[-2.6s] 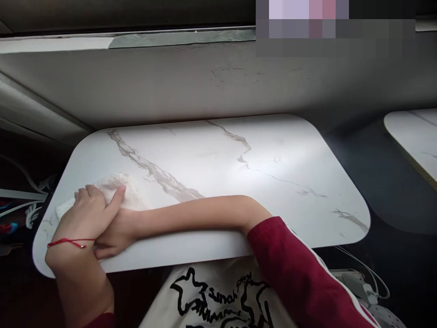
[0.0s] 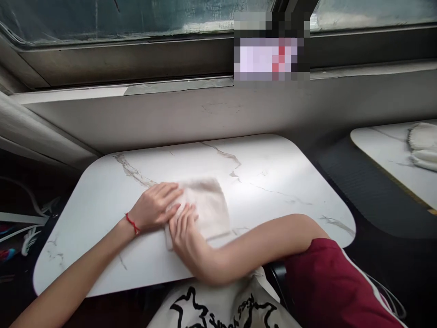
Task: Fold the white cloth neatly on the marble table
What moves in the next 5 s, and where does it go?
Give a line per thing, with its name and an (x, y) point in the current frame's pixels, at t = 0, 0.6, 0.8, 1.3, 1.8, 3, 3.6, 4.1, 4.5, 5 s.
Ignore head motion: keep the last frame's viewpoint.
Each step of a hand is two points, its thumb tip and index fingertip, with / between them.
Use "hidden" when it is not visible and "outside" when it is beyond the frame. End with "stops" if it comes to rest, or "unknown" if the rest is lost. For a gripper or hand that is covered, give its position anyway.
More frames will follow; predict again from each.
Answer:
white folded cloth: (198, 212) (195, 187) (180, 162) (195, 178) (214, 195) (225, 214) (234, 156) (234, 157) (256, 197) (269, 196)
left hand: (178, 203)/(183, 192) (167, 188)/(176, 175) (163, 182)/(163, 167) (169, 191)/(176, 178) (181, 205)/(193, 192) (193, 220)/(202, 199) (224, 168)/(221, 152) (229, 164)/(232, 155) (258, 201)/(257, 190) (271, 202)/(272, 184)
right hand: (173, 231)/(172, 211) (171, 205)/(169, 191) (177, 181)/(168, 174) (180, 200)/(177, 187) (189, 208)/(188, 197) (202, 220)/(202, 220) (226, 163)/(223, 158) (235, 162)/(235, 156) (265, 204)/(257, 197) (276, 209)/(269, 191)

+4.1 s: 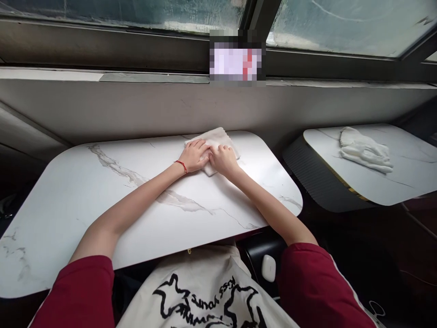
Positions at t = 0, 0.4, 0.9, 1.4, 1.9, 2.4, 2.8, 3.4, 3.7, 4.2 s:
white folded cloth: (212, 150) (230, 184) (241, 183) (240, 141) (239, 142) (248, 150) (278, 183) (249, 150) (237, 141) (235, 148)
left hand: (208, 157)/(211, 148) (231, 187)/(231, 178) (242, 188)/(244, 173) (245, 145)/(243, 135) (244, 144)/(241, 134) (253, 156)/(249, 143) (280, 192)/(278, 174) (254, 156)/(250, 143) (241, 145)/(238, 135) (238, 155)/(235, 144)
right hand: (213, 155)/(213, 150) (237, 189)/(231, 185) (246, 193)/(241, 179) (242, 147)/(242, 135) (246, 147)/(243, 138) (255, 161)/(254, 150) (283, 198)/(280, 182) (254, 159)/(251, 145) (242, 148)/(239, 136) (239, 159)/(237, 146)

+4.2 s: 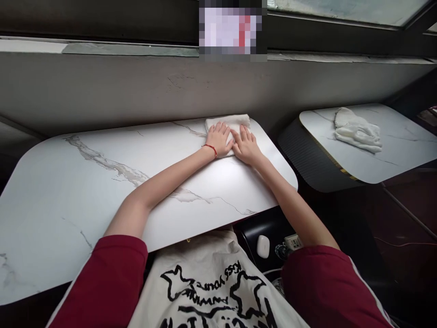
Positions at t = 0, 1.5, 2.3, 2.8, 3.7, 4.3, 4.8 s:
white folded cloth: (229, 134) (187, 133) (190, 179) (173, 158) (157, 132) (142, 198) (116, 135)
left hand: (232, 142)/(229, 129) (188, 140)/(185, 126) (189, 192)/(189, 174) (177, 168)/(171, 155) (157, 140)/(153, 130) (149, 209)/(139, 190) (119, 147)/(110, 136)
right hand: (233, 145)/(231, 131) (193, 142)/(188, 125) (192, 204)/(192, 177) (180, 174)/(173, 156) (160, 144)/(157, 128) (150, 211)/(142, 194) (118, 149)/(109, 134)

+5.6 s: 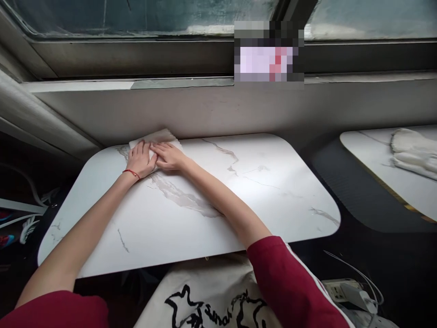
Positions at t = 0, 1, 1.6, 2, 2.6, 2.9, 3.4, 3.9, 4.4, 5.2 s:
white folded cloth: (156, 149) (96, 207) (154, 171) (197, 206) (216, 153) (220, 149) (239, 174) (255, 161) (259, 149) (280, 172)
left hand: (156, 154)/(150, 143) (95, 211)/(88, 188) (150, 172)/(148, 160) (192, 209)/(189, 188) (215, 154)/(209, 145) (218, 149)/(214, 141) (237, 183)/(233, 164) (254, 169)/(250, 152) (257, 154)/(255, 142) (282, 180)/(277, 161)
right hand: (156, 161)/(150, 149) (93, 217)/(82, 203) (152, 176)/(144, 166) (193, 216)/(181, 198) (216, 157)/(206, 149) (221, 151)/(211, 145) (238, 182)/(228, 167) (255, 168)/(245, 155) (259, 154)/(252, 145) (284, 176)/(273, 164)

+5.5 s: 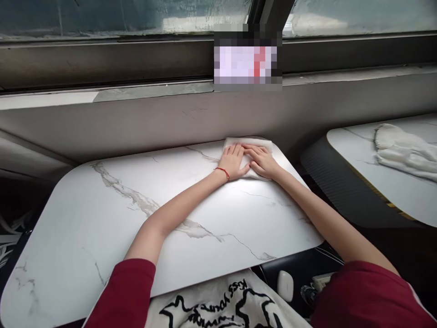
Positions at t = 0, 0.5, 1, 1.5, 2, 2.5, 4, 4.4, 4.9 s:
white folded cloth: (247, 158) (242, 151) (238, 208) (212, 188) (159, 194) (140, 224) (156, 209) (182, 167) (212, 237)
left hand: (248, 165)/(242, 148) (240, 158)/(237, 144) (231, 213)/(229, 189) (208, 194)/(202, 177) (156, 194)/(148, 191) (136, 229)/(126, 214) (148, 207)/(144, 209) (173, 170)/(170, 160) (208, 229)/(202, 224)
right hand: (250, 162)/(240, 154) (242, 157)/(234, 149) (226, 200)/(232, 203) (205, 183)/(205, 185) (152, 187)/(154, 189) (126, 222)/(128, 221) (147, 201)/(151, 200) (177, 161)/(175, 162) (212, 230)/(210, 233)

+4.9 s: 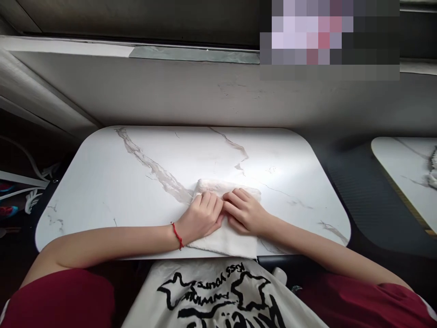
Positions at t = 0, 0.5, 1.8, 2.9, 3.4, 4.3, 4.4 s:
white folded cloth: (225, 218) (242, 160) (284, 156) (253, 179) (230, 148) (227, 159) (223, 181)
left hand: (222, 210)/(216, 204) (243, 150)/(237, 144) (284, 143)/(278, 137) (252, 172)/(249, 160) (224, 138)/(222, 131) (219, 155)/(218, 145) (217, 176)/(215, 163)
right hand: (226, 211)/(223, 213) (246, 151)/(243, 154) (287, 142)/(283, 144) (255, 169)/(255, 170) (227, 137)/(227, 136) (225, 149)/(225, 150) (223, 169)/(223, 172)

